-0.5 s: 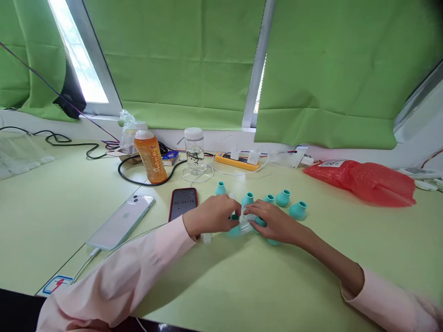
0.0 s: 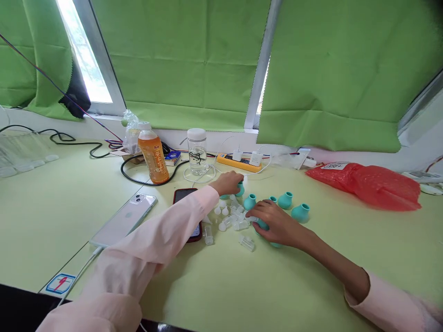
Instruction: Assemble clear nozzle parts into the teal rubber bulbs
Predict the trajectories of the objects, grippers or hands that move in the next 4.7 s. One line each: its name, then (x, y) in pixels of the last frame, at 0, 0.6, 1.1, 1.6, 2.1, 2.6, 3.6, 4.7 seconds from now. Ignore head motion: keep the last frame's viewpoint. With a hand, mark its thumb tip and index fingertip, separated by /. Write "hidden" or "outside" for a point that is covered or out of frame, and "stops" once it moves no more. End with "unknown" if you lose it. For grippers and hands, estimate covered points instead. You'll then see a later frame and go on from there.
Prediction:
clear plastic nozzle tube: hidden (241, 281) (248, 254) (254, 242) (257, 241) (257, 244) stops
small translucent valve insert: hidden hidden hidden (226, 223) (246, 235) (248, 234) hidden hidden
left hand: (240, 187)/(242, 181) (234, 243)/(229, 244) (216, 217)/(213, 220) (234, 221)/(232, 225) (249, 237)/(252, 239) (249, 238)/(252, 236) (248, 244)/(256, 238) (248, 245)/(257, 240)
right hand: (256, 223)/(247, 220) (258, 287)/(245, 280) (253, 260)/(246, 252) (258, 247)/(255, 242) (259, 247)/(258, 243) (258, 249)/(257, 244) (261, 246)/(259, 246) (263, 246)/(260, 247)

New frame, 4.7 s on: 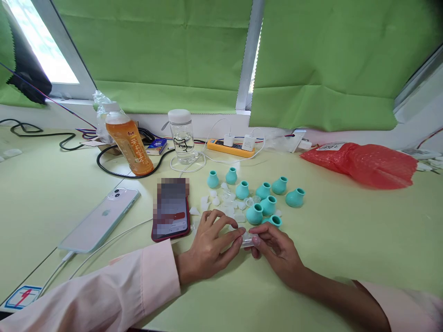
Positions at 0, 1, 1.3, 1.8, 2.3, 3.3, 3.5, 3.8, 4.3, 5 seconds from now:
teal rubber bulb: (274, 221) (274, 221) (274, 221) (274, 221) (274, 221) (274, 221) (274, 221) (274, 221) (271, 227) (282, 246)
clear plastic nozzle tube: (248, 240) (247, 240) (247, 239) (246, 239) (246, 239) (247, 237) (247, 238) (248, 238) (239, 230) (244, 234)
left hand: (238, 239)/(248, 233) (247, 249)/(247, 233) (245, 247)/(245, 232) (245, 247)/(245, 234) (246, 248)/(246, 235) (246, 248)/(245, 232) (247, 248)/(246, 233) (246, 249)/(247, 231) (237, 237)/(240, 227) (241, 247)/(244, 225)
right hand: (254, 239)/(251, 239) (256, 238)/(253, 240) (252, 247)/(248, 236) (251, 246)/(247, 236) (251, 245)/(247, 236) (252, 245)/(249, 235) (253, 246)/(249, 235) (253, 246)/(249, 235) (265, 231)/(274, 214) (271, 248)/(268, 229)

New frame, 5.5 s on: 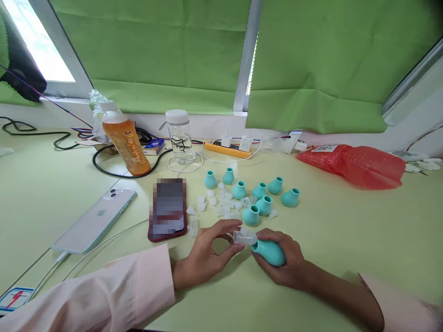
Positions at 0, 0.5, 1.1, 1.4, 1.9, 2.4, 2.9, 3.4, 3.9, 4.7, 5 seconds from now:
teal rubber bulb: (270, 252) (269, 247) (265, 246) (270, 247) (274, 251) (270, 247) (277, 248) (276, 254) (273, 248) (279, 254) (278, 258)
clear plastic nozzle tube: (244, 238) (245, 238) (244, 240) (246, 241) (258, 246) (254, 239) (254, 237) (255, 243) (251, 243) (257, 246) (256, 249)
translucent white nozzle tip: hidden hidden hidden hidden hidden hidden (240, 234) (241, 240) (241, 243) (242, 245) (242, 247)
left hand: (242, 246)/(241, 226) (248, 248)/(246, 234) (247, 252)/(249, 231) (238, 237)/(243, 215) (214, 206)/(222, 200) (216, 204)/(217, 199) (246, 244)/(246, 232) (245, 247)/(247, 239) (243, 251)/(244, 252) (250, 260)/(252, 242) (252, 262)/(253, 244)
right hand: (258, 253)/(258, 238) (257, 246)/(258, 238) (247, 256)/(256, 241) (253, 254)/(255, 240) (258, 255)/(258, 243) (256, 249)/(256, 236) (257, 246)/(258, 236) (257, 249)/(256, 241) (255, 252)/(250, 242) (258, 256)/(255, 244) (257, 258)/(254, 248)

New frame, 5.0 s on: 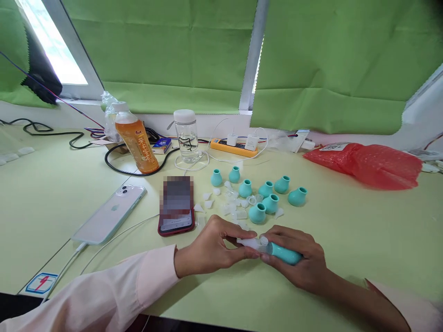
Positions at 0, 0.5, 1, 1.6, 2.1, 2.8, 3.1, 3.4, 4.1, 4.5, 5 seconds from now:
teal rubber bulb: (285, 254) (319, 217) (302, 187) (267, 178) stops
clear plastic nozzle tube: (264, 244) (303, 206) (316, 172) (269, 169) (274, 171) stops
translucent white nozzle tip: (250, 243) (290, 199) (322, 161) (271, 163) (277, 165) stops
clear plastic nozzle tube: hidden (243, 230) (243, 230) (243, 230) (243, 230) (253, 253) (255, 243) (256, 236) (256, 237) (257, 237) (260, 237)
small translucent valve insert: hidden hidden hidden hidden hidden hidden (234, 217) (244, 232) (244, 232) (250, 236) hidden
left hand: (260, 257)/(260, 240) (245, 222)/(248, 209) (227, 224)/(242, 212) (225, 223)/(236, 211) (232, 222)/(237, 214) (221, 210)/(219, 204) (235, 215)/(233, 215) (248, 238)/(253, 231) (251, 239)/(254, 229) (250, 240)/(259, 235) (253, 244)/(264, 236)
right hand: (264, 254)/(261, 244) (294, 213)/(299, 199) (307, 176)/(328, 150) (267, 171)/(267, 159) (268, 212)/(261, 193) (254, 256)/(245, 248) (257, 248)/(254, 238) (258, 243)/(256, 232) (257, 244)/(256, 233) (257, 245)/(257, 233) (259, 243)/(264, 236)

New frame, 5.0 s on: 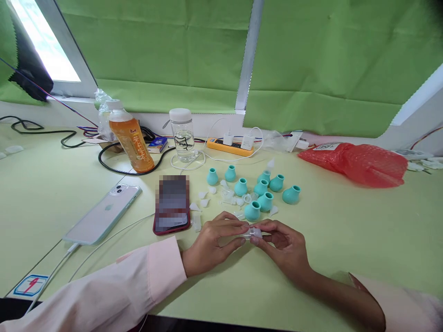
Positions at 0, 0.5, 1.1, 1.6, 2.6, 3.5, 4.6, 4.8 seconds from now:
teal rubber bulb: (252, 211) (252, 211) (252, 211) (261, 219) (264, 237) (265, 246) (278, 260) (277, 248)
clear plastic nozzle tube: (254, 234) (251, 242) (241, 225) (241, 224) (244, 231) (248, 246) (258, 245) (257, 234)
left hand: (247, 241)/(258, 233) (251, 239)/(255, 236) (238, 221)/(243, 221) (237, 226)/(241, 219) (248, 237)/(246, 229) (247, 251)/(256, 241) (239, 206)/(240, 199) (241, 205)/(241, 199)
right hand: (253, 240)/(258, 233) (252, 250)/(257, 244) (256, 218)/(264, 198) (261, 229)/(265, 221) (260, 236)/(252, 231) (258, 264)/(253, 251) (270, 265)/(254, 260) (267, 248)/(255, 241)

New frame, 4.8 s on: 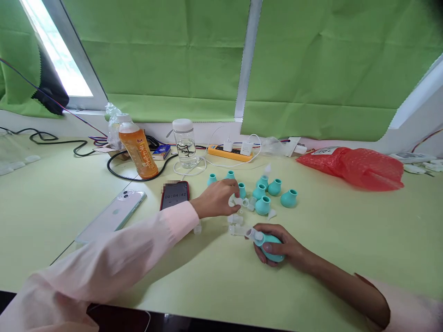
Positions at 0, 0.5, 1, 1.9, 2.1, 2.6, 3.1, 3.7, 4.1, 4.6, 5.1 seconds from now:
teal rubber bulb: (271, 248) (270, 238) (271, 241) (273, 243) (272, 248) (264, 172) (246, 181) stops
clear plastic nozzle tube: (255, 236) (247, 232) (248, 237) (249, 243) (261, 243) (272, 161) (247, 174) stops
translucent white nozzle tip: (233, 200) (234, 227) (235, 233) (236, 241) (252, 240) (277, 151) (247, 170) (247, 168) stops
left hand: (239, 209)/(239, 202) (242, 238)/(241, 225) (244, 245)/(240, 243) (248, 255)/(243, 245) (246, 243)/(245, 226) (239, 246)/(250, 230) (233, 237)/(239, 232) (224, 229)/(236, 222) (223, 226)/(231, 215) (224, 224)/(231, 221) (226, 234)/(239, 235)
right hand: (262, 248)/(252, 242) (255, 242)/(253, 231) (256, 248)/(251, 233) (257, 253)/(255, 243) (265, 247)/(261, 240) (271, 168)/(280, 141) (246, 177)/(244, 166) (244, 182)/(239, 178) (246, 212)/(244, 219) (240, 217)/(237, 219) (239, 228)/(235, 228)

